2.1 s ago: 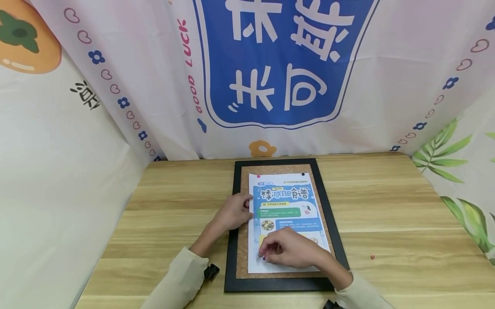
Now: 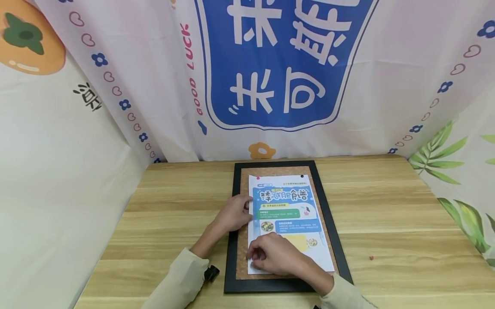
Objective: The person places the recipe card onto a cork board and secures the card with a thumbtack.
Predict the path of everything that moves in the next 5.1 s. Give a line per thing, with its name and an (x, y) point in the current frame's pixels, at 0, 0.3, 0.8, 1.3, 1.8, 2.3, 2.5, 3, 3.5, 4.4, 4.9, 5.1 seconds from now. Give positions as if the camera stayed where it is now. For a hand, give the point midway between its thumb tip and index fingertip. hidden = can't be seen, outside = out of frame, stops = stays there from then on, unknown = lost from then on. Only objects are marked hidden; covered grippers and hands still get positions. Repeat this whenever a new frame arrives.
right hand: (243, 261) (244, 264) (245, 263) (246, 260) (246, 260) (246, 259) (246, 259) (247, 259) (248, 258) (246, 259) (257, 258) (263, 257)

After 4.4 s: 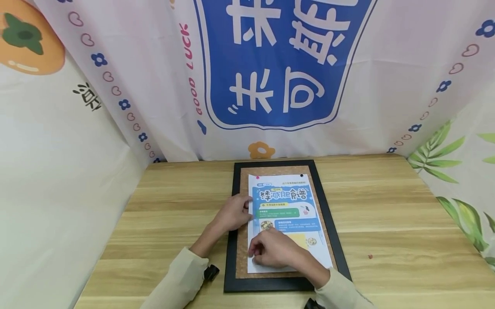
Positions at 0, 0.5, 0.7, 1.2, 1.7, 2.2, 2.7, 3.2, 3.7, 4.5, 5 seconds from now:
right hand: (246, 259) (257, 257) (263, 256) (274, 257) (286, 256) (299, 256) (313, 257) (333, 251) (349, 248) (360, 259) (357, 260)

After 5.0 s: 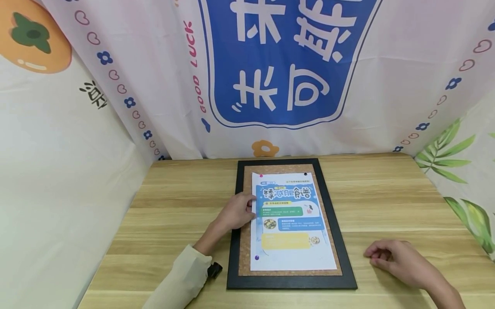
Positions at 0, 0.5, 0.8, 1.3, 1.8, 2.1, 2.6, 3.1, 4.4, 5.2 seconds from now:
pinkish-red thumbtack: (370, 257) (360, 257) (353, 253) (343, 252) (335, 253) (330, 253) (329, 255) stops
right hand: (361, 260) (349, 258) (342, 255) (332, 252) (325, 252) (321, 254) (318, 256) stops

